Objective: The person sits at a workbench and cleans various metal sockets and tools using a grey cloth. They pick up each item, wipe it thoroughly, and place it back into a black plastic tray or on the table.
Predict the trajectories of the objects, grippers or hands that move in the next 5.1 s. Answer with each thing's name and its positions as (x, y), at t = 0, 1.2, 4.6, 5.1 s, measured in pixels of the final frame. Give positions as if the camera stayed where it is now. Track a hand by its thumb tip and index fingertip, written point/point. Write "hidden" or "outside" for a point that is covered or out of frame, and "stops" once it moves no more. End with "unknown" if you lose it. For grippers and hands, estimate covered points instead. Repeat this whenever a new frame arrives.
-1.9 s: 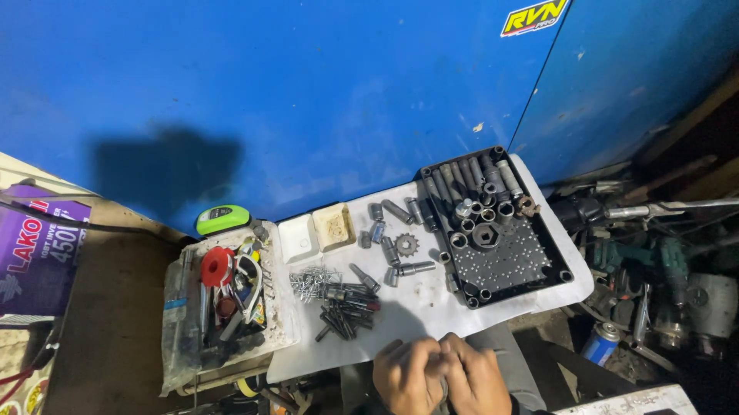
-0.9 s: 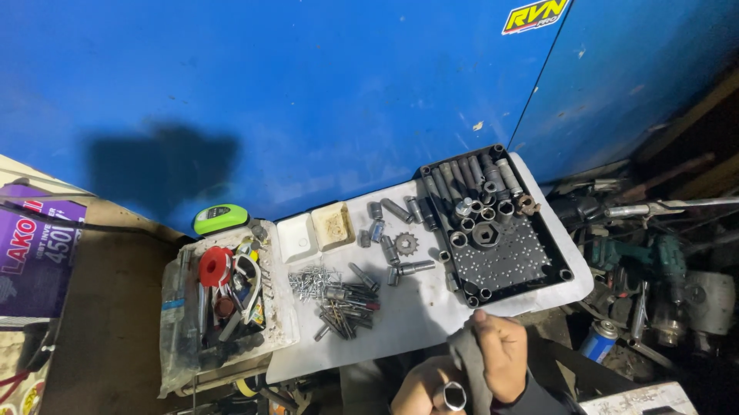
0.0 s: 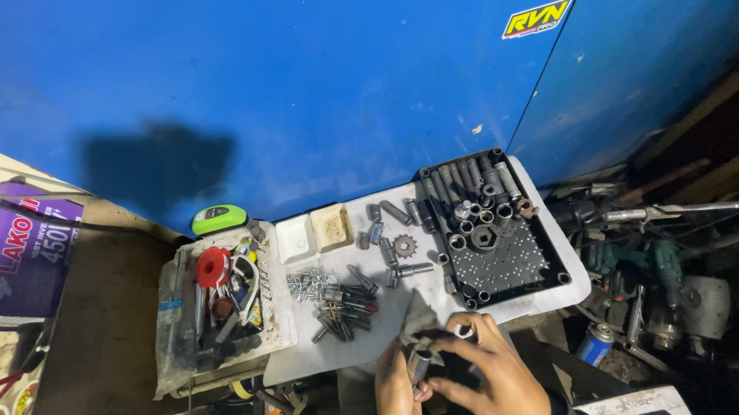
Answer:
grey cloth: (418, 319) (404, 331) hidden (511, 314)
chrome socket: (418, 365) (517, 237) (493, 232) (493, 232)
black deep socket: (425, 216) (425, 216) (421, 213) (397, 262)
left hand: (404, 343)/(419, 335) (383, 338)/(402, 336) (427, 230)/(416, 237) (380, 269)/(391, 285)
right hand: (437, 389)/(435, 357) (525, 248)/(523, 236) unknown

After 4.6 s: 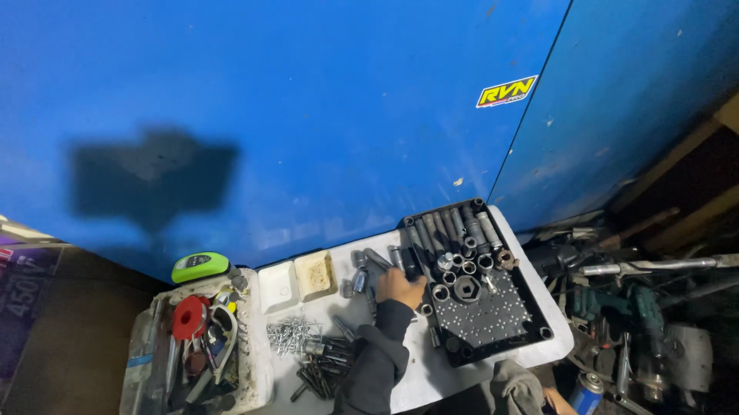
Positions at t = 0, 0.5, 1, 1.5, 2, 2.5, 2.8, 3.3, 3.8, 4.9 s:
grey cloth: hidden (506, 372) outside outside outside outside outside outside outside outside
black deep socket: (411, 264) (387, 316) (396, 400) (401, 408) outside outside outside outside outside outside
left hand: (418, 279)/(407, 285) (370, 322)/(381, 339) (398, 388)/(398, 401) outside outside outside outside outside outside outside

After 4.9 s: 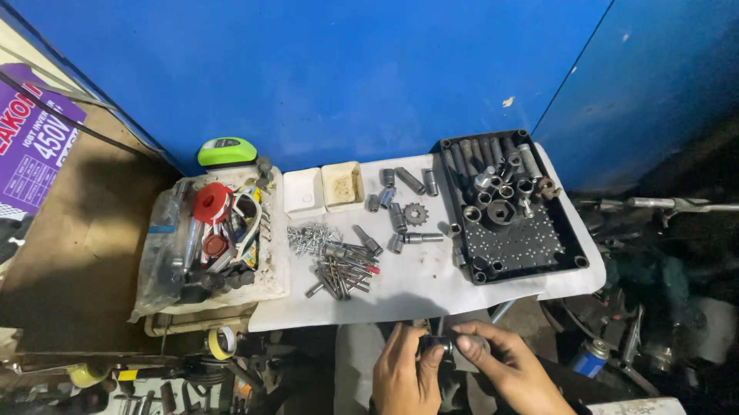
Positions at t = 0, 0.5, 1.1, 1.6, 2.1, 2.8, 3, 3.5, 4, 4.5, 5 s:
grey cloth: (468, 355) (470, 367) (463, 353) (469, 362) (472, 363) (464, 371) (463, 369) (470, 374) (464, 372) (470, 381) (463, 360)
black deep socket: (436, 345) (445, 341) (446, 334) (446, 335) (447, 340) (438, 353) (433, 358) (446, 341) (438, 348) (451, 341) (434, 338)
left hand: (440, 346)/(432, 342) (445, 345)/(449, 338) (434, 332)/(432, 328) (441, 339)/(436, 335) (442, 342)/(445, 330) (431, 337)/(426, 355) (424, 335)/(424, 352) (444, 341)/(445, 337) (429, 335)/(425, 354) (449, 345)/(449, 335) (434, 341)/(426, 327)
right hand: (461, 347)/(450, 340) (461, 361)/(457, 357) (467, 363)/(467, 333) (457, 361)/(451, 341) (447, 372)/(444, 351) (454, 375)/(449, 353) (451, 381)/(450, 355) (460, 362)/(452, 351) (448, 377)/(445, 351) (475, 345)/(464, 367) (459, 364)/(451, 338)

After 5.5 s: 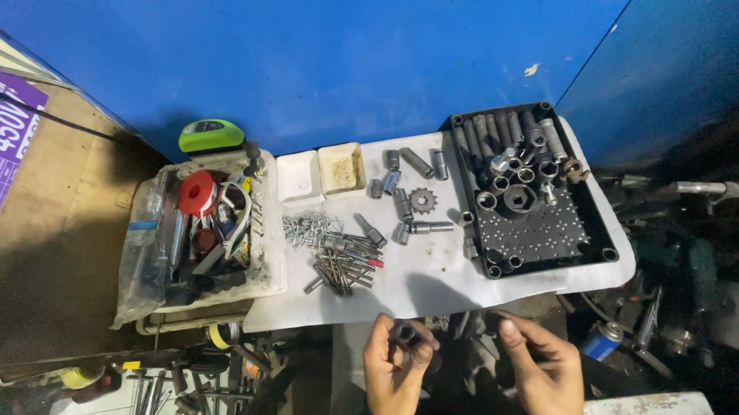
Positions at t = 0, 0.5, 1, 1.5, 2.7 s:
grey cloth: (485, 352) (449, 352) (460, 362) (483, 363) (454, 363)
black deep socket: (408, 335) (424, 350) (448, 364) (461, 356) (483, 329)
left hand: (434, 343)/(411, 338) (409, 340)/(416, 338) (472, 367)/(456, 355) (456, 353)/(438, 378) (487, 388)/(466, 333)
right hand: (502, 331)/(493, 324) (463, 382)/(468, 335) (475, 341)/(462, 334) (505, 338)/(488, 328) (480, 357)/(471, 329)

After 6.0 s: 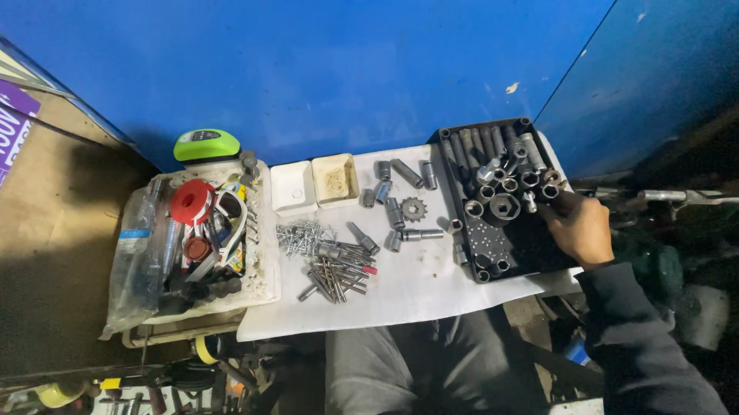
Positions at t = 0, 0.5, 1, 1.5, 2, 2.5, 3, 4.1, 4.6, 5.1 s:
grey cloth: hidden hidden (395, 385) (488, 339) (519, 351) (517, 357) (514, 364) (448, 276) (438, 285) (449, 304)
grey steel deep socket: (406, 173) (406, 173) (406, 173) (406, 173) (406, 173) (427, 173) (475, 338) hidden hidden hidden
right hand: (546, 210)/(553, 197) (550, 214)/(557, 203) (450, 384)/(448, 365) (514, 370)/(514, 369) (547, 373)/(543, 366) unknown

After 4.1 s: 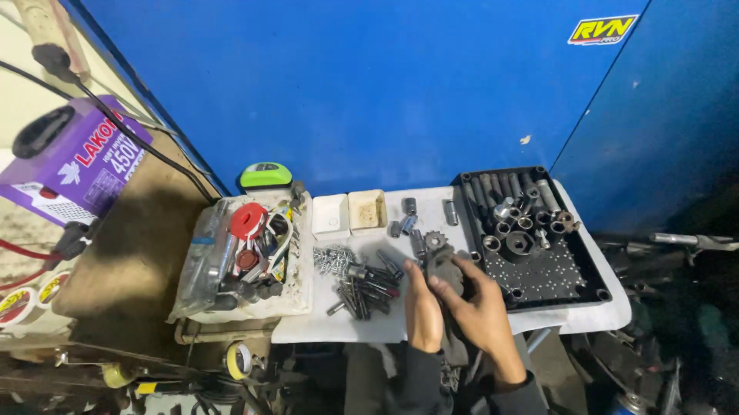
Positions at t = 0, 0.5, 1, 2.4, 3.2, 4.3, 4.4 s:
grey cloth: (448, 294) (441, 302) (444, 311) (458, 284) (453, 305) (465, 341) (470, 347)
grey steel deep socket: hidden hidden hidden (409, 282) (439, 249) (430, 278) (418, 276)
left hand: (408, 264)/(435, 264) (385, 275)/(435, 287) (402, 281)/(416, 306) (394, 275)/(416, 261) (432, 283)/(444, 256) (424, 291)/(428, 276) (399, 290)/(408, 271)
right hand: (438, 283)/(445, 254) (450, 275)/(446, 293) (431, 310)/(427, 291) (473, 276)/(465, 263) (461, 278)/(454, 283) (467, 286)/(464, 312) (466, 283)/(456, 302)

